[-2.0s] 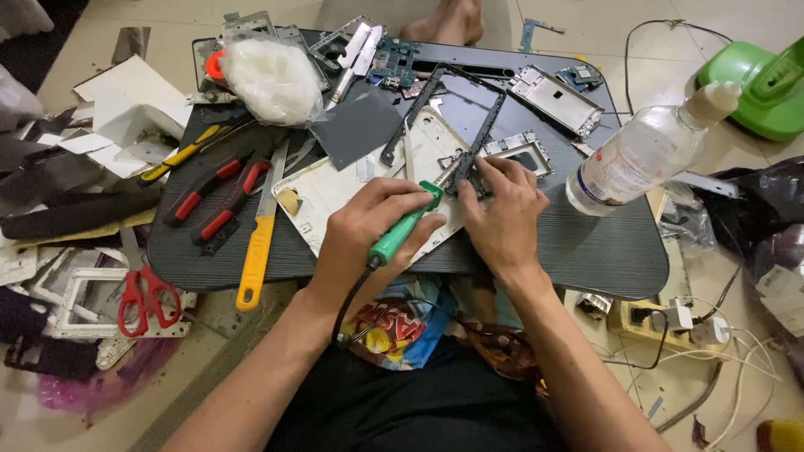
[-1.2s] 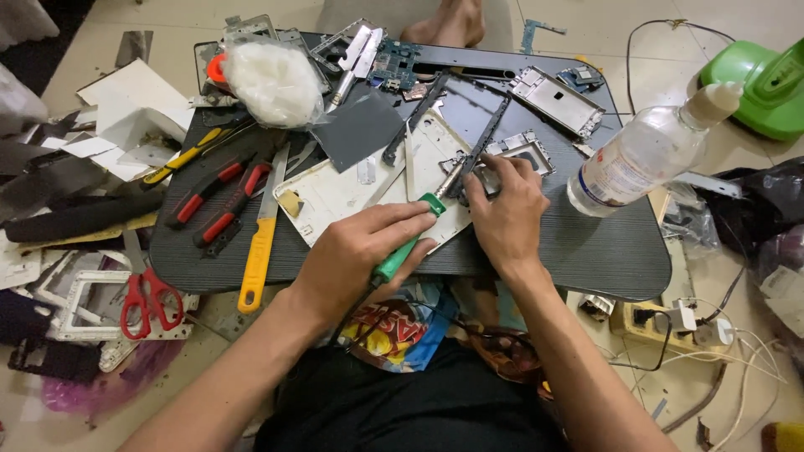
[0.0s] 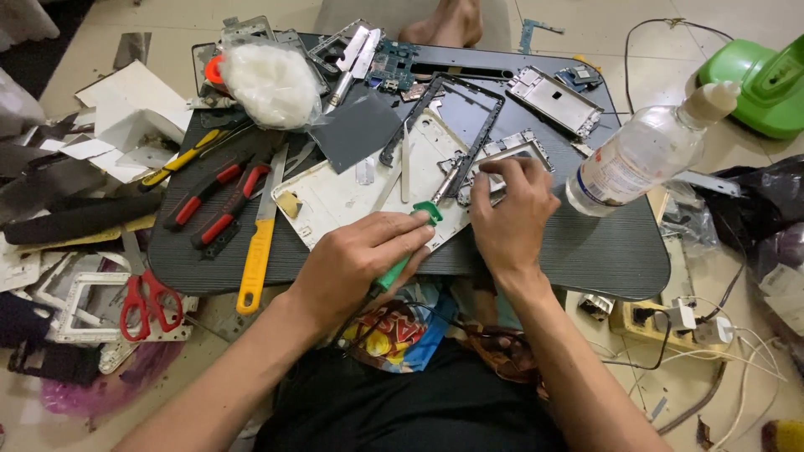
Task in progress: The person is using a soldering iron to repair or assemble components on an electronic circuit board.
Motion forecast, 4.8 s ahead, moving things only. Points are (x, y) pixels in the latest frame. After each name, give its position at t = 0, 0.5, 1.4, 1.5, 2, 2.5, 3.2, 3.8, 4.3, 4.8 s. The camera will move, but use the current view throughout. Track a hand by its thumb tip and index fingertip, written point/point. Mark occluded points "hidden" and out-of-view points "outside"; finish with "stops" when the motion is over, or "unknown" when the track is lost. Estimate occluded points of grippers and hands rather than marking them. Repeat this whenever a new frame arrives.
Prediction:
green-handled soldering iron: (413, 232) (413, 231) (400, 200) (408, 210) (429, 222) (410, 214) (417, 223) stops
left hand: (422, 242)/(434, 231) (420, 244)/(431, 232) (421, 186)/(414, 186) (433, 195)/(429, 197) (451, 214)/(446, 216) (436, 202)/(431, 203) (441, 222)/(437, 209) (446, 225)/(441, 213) stops
right hand: (484, 173)/(483, 163) (458, 182)/(468, 188) (467, 189)/(471, 179) (469, 187)/(473, 178) (469, 188)/(472, 179) (469, 190)/(471, 178) (468, 191)/(473, 181) (465, 192)/(473, 170) stops

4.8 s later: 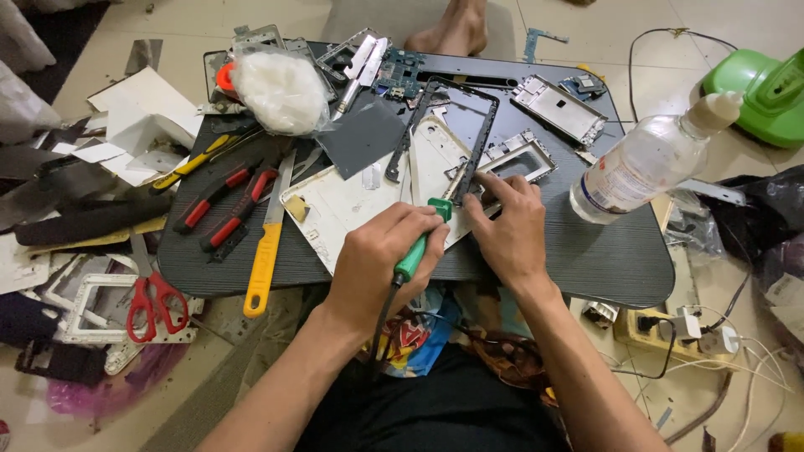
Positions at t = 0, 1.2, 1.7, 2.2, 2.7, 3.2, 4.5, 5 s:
green-handled soldering iron: (425, 232) (432, 235) (430, 236) (427, 238) (426, 240) (425, 240) (422, 248) (420, 254)
left hand: (449, 226)/(444, 224) (453, 234)/(448, 226) (452, 234)/(449, 227) (448, 233)/(446, 230) (448, 235)/(444, 234) (447, 234)/(444, 235) (443, 240)/(441, 244) (440, 246)/(439, 248)

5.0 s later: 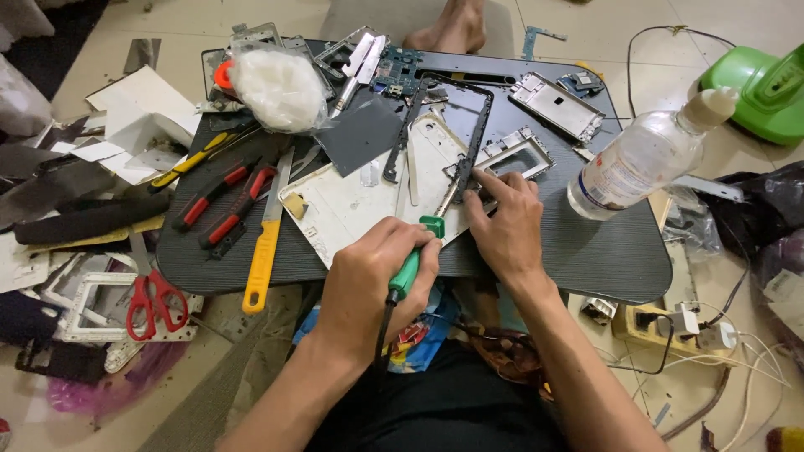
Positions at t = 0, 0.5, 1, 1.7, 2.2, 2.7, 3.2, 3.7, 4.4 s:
green-handled soldering iron: (418, 251) (420, 257) (422, 257) (410, 242) (403, 240) (400, 234) (405, 234) (399, 232) (412, 229)
left hand: (439, 243)/(438, 245) (433, 260)/(436, 246) (434, 258)/(437, 245) (429, 227)/(430, 228) (420, 219)/(415, 224) (417, 209)/(413, 219) (427, 211)/(422, 219) (419, 210)/(414, 212) (435, 209)/(432, 221)
right hand: (471, 193)/(475, 171) (470, 195)/(476, 173) (469, 195)/(475, 173) (468, 194)/(470, 174) (474, 132)/(499, 129) (487, 124)/(488, 141) stops

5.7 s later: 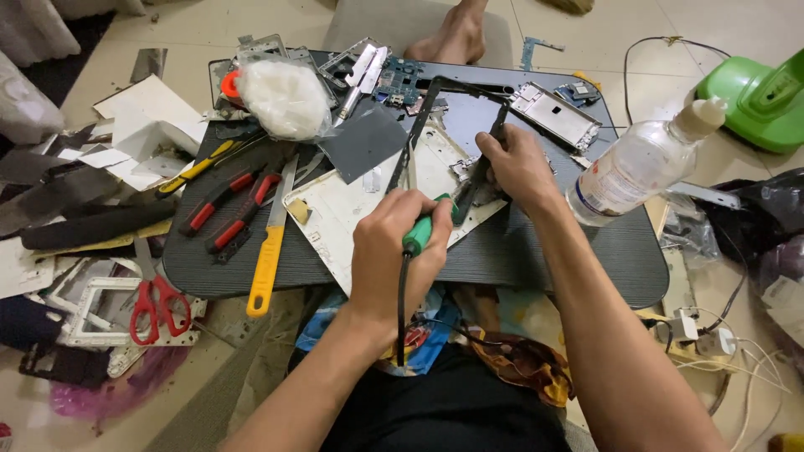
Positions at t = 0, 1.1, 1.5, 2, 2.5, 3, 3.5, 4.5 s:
green-handled soldering iron: (430, 222) (420, 235) (417, 226) (409, 231) (411, 232) (403, 231) (408, 240) (429, 226)
left hand: (446, 201)/(441, 220) (442, 213)/(436, 230) (439, 201)/(435, 217) (431, 202)/(426, 222) (433, 204)/(427, 221) (430, 209)/(415, 218) (436, 214)/(425, 226) (450, 204)/(441, 228)

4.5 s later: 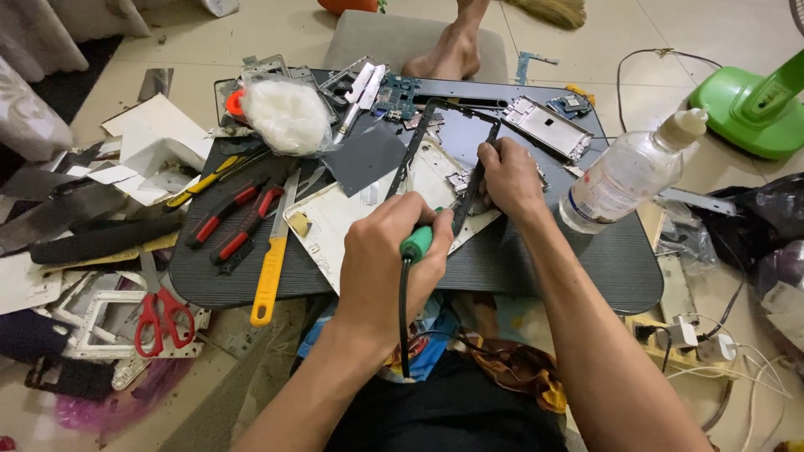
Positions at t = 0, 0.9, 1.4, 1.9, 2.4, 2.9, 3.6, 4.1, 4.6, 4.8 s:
green-handled soldering iron: (426, 234) (423, 228) (383, 229) (393, 235) (404, 227) (420, 228) (426, 229) (428, 229) (422, 234) (402, 244)
left hand: (446, 213)/(437, 236) (442, 205)/(437, 230) (400, 204)/(400, 220) (413, 210)/(410, 221) (427, 207)/(418, 225) (441, 207)/(436, 229) (445, 207)/(437, 229) (446, 206)/(441, 229) (442, 213)/(437, 233) (416, 215)/(415, 239)

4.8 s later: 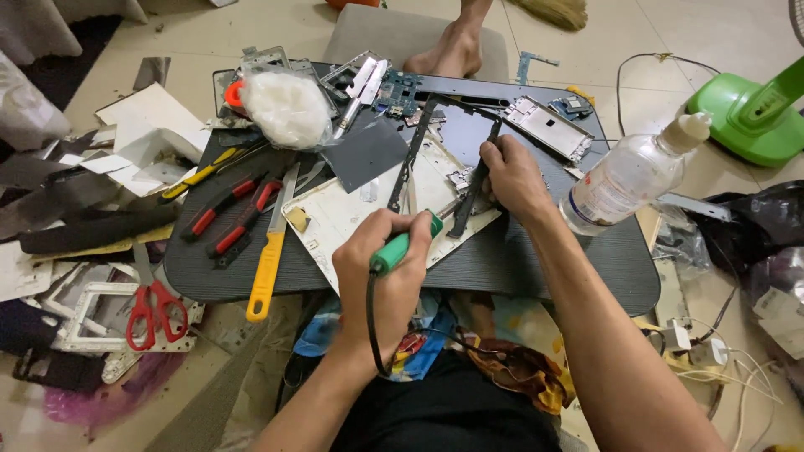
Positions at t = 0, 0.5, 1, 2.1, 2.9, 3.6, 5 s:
green-handled soldering iron: (408, 241) (410, 238) (405, 253) (416, 234) (424, 238) (421, 237) (430, 238)
left hand: (423, 211)/(421, 236) (431, 215)/(425, 223) (430, 225)/(422, 235) (435, 209)/(429, 230) (441, 213)/(434, 237) (439, 212)/(430, 231) (451, 220)/(442, 239)

